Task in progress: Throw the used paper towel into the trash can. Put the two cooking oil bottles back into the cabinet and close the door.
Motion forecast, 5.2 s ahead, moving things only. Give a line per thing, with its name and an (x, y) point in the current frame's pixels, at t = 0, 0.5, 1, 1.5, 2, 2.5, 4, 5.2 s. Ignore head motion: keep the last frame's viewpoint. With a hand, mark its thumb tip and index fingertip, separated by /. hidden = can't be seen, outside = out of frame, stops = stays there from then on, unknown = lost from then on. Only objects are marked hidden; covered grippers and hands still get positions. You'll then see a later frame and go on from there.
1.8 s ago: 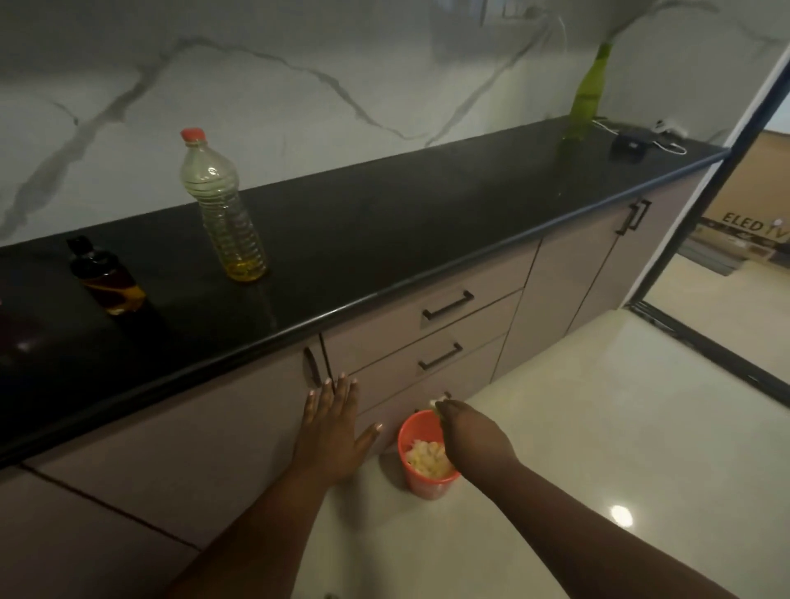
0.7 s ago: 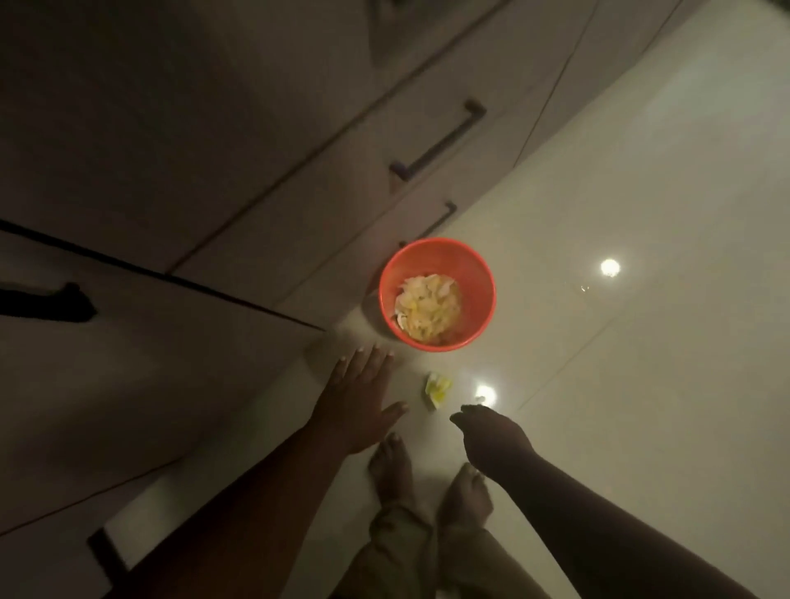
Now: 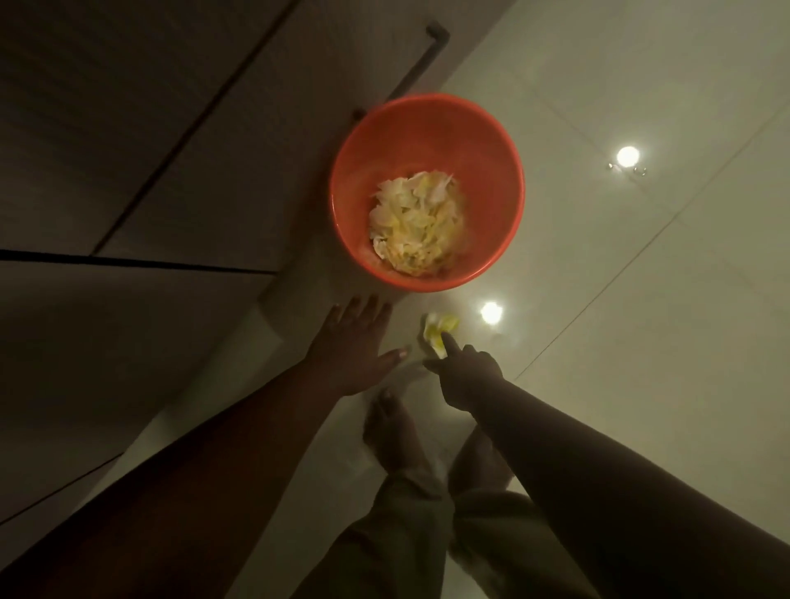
crumpled oil-stained paper towel: (438, 331) (443, 327) (439, 337) (429, 216) hidden hidden hidden hidden
left hand: (404, 345)/(387, 295) (402, 340)/(387, 296) (412, 368)/(393, 315) (418, 284)/(381, 220) (381, 277)/(348, 199) (148, 454)/outside unknown
right hand: (442, 369)/(422, 353) (443, 360)/(438, 329) (445, 368)/(442, 363) (430, 271)/(409, 243) (433, 265)/(419, 224) (279, 365)/(263, 226) unknown

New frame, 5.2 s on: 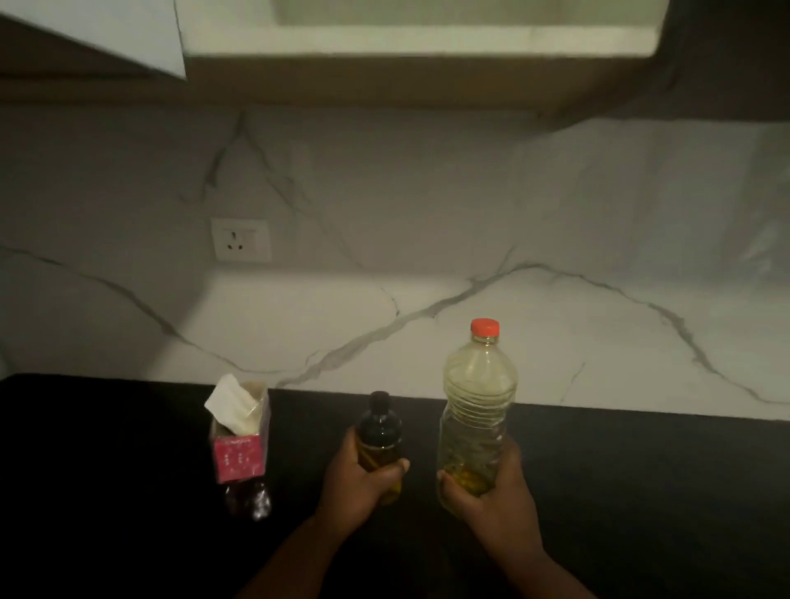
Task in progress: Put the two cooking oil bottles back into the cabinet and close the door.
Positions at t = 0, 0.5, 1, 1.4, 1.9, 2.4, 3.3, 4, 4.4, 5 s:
large clear plastic oil bottle: (475, 417) hidden outside outside outside hidden hidden hidden hidden hidden
small oil bottle with black cap: (380, 445) (380, 85) outside outside outside outside stops
cabinet door with instruction sheet: (111, 27) (111, 27) (111, 27) (111, 27) (111, 27) (111, 27) (111, 27) (111, 27) (111, 27) outside
left hand: (407, 465)/(382, 426) (417, 118)/(419, 96) outside (434, 7)/(412, 0) (440, 5)/(388, 7) outside outside unknown
right hand: (436, 478)/(485, 424) (439, 94)/(518, 5) outside outside outside outside outside unknown

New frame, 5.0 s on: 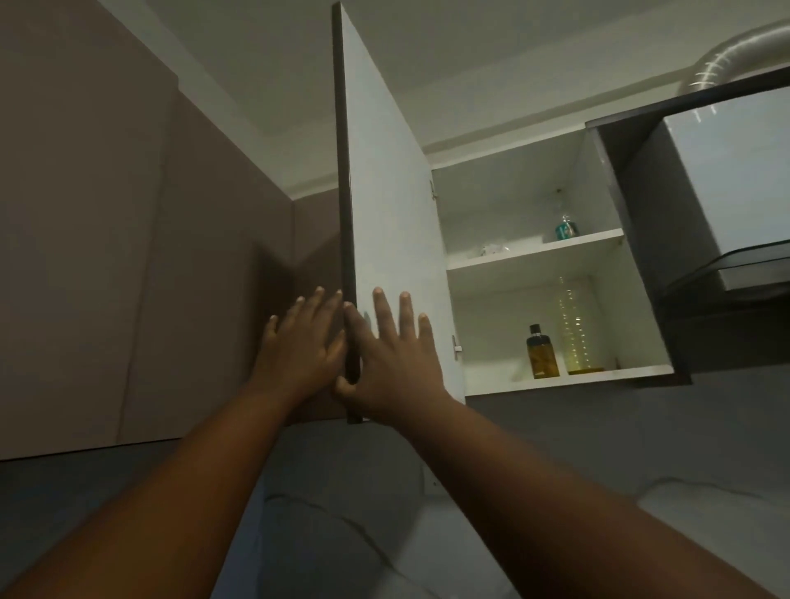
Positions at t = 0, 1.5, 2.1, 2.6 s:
cabinet door with instruction sheet: (393, 247) (521, 254) (516, 261) (519, 260)
left hand: (349, 325)/(336, 286) (587, 361)/(551, 326) (557, 354)/(542, 327) (558, 360)/(541, 335)
right hand: (331, 371)/(349, 297) (592, 357)/(599, 321) (563, 350)/(562, 324) (563, 356)/(566, 330)

